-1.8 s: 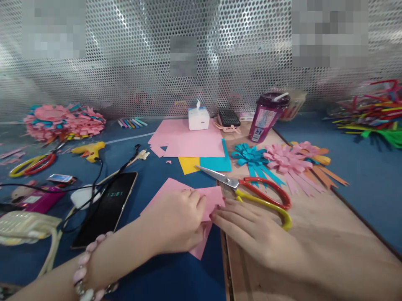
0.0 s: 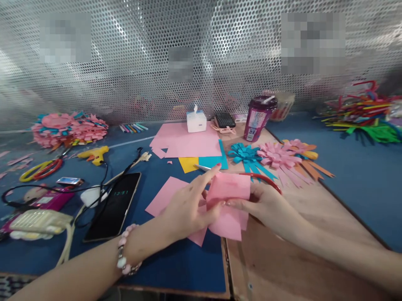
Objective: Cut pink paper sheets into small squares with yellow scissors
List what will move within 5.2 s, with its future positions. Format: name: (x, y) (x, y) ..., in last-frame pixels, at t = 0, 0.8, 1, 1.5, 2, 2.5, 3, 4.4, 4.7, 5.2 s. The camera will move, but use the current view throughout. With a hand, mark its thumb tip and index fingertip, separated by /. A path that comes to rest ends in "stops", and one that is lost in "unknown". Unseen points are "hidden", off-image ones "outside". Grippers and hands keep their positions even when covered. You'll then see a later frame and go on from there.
scissors with yellow and red handles: (252, 176) (252, 176) (252, 176) (246, 186) (248, 180) (251, 151) (249, 142) (235, 176) (271, 152) (290, 165)
pink paper sheet: (228, 199) (241, 232) (226, 185) (204, 162) (203, 164) (204, 165) (209, 164) (233, 161) (212, 174) (203, 163)
left hand: (218, 203)/(217, 170) (221, 213)/(230, 203) (209, 186)/(213, 171) (193, 168)/(188, 148) (190, 168)/(185, 148) (191, 168)/(188, 151) (201, 175)/(196, 154) (236, 227)/(229, 178) (202, 178)/(200, 158) (194, 165)/(187, 143)
right hand: (227, 199)/(219, 190) (241, 173)/(242, 189) unknown

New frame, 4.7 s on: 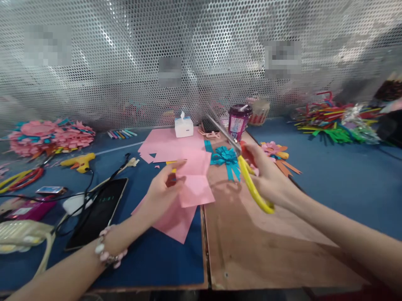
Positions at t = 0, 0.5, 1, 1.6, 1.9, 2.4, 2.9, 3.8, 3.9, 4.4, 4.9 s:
scissors with yellow and red handles: (241, 153) (257, 164) (254, 171) (250, 180) (250, 180) (250, 181) (250, 181) (242, 181) stops
pink paper sheet: (194, 176) (186, 166) (195, 173) (198, 174) (198, 175) (199, 175) (199, 175) (195, 173) stops
left hand: (185, 179)/(184, 161) (177, 167)/(171, 148) (185, 177)/(177, 152) (188, 180)/(181, 154) (187, 180)/(180, 154) (187, 180)/(180, 154) (188, 181)/(180, 154) (185, 181)/(177, 151) stops
right hand: (236, 174)/(236, 150) (258, 172)/(248, 169) unknown

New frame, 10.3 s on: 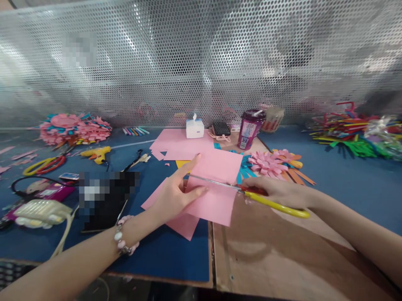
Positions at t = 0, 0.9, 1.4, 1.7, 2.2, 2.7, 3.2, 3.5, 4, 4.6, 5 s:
scissors with yellow and red handles: (244, 191) (243, 191) (243, 182) stops
pink paper sheet: (213, 181) (211, 180) (206, 163) (206, 167) (219, 192) (215, 187) (215, 195) (217, 202) stops
pink paper half-sheet: hidden hidden (203, 191) (202, 192) (204, 214) (219, 217) stops
left hand: (205, 189)/(195, 157) (205, 189)/(194, 158) (197, 180)/(189, 153) (193, 174)/(192, 157) (200, 191)/(207, 177) (214, 213)/(216, 178) (212, 203)/(220, 182) (214, 200)/(217, 194) (208, 192)/(209, 185) (209, 193)/(210, 191) (210, 194)/(210, 189)
right hand: (245, 200)/(239, 196) (242, 197)/(245, 199) (244, 184)/(253, 189) (243, 187)/(252, 188) (243, 199)/(229, 196) (231, 204)/(230, 205) (222, 203)/(223, 200) (219, 208)/(223, 211) (226, 198)/(224, 194) (227, 196)/(226, 194) (228, 195)/(226, 195)

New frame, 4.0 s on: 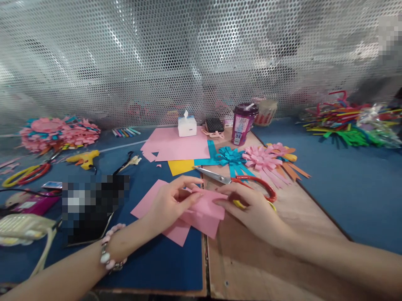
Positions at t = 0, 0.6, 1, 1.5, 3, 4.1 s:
left hand: (200, 194)/(200, 186) (201, 195)/(202, 192) (202, 196)/(202, 190) (201, 196)/(201, 194) (201, 197)/(205, 196) (200, 193)/(204, 193)
right hand: (218, 199)/(216, 195) (219, 197)/(218, 195) (220, 196)/(218, 196) (220, 196)/(217, 196) (212, 213)/(211, 218) (215, 209)/(212, 213)

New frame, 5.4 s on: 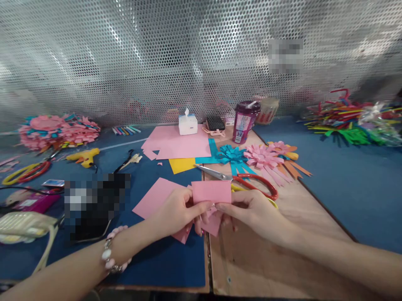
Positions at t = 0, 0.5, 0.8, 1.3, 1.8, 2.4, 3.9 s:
pink paper sheet: (212, 192) (213, 188) (212, 188) (212, 188) stops
left hand: (212, 202)/(207, 216) (211, 199)/(206, 203) (210, 199)/(204, 205) (210, 196)/(204, 204) (211, 194)/(208, 202) (210, 195)/(209, 198) (211, 196)/(208, 199)
right hand: (215, 205)/(214, 217) (220, 198)/(218, 207) (220, 199)/(220, 207) (218, 199)/(221, 207) (215, 209)/(210, 200) (215, 207)/(207, 198) (215, 205)/(208, 201)

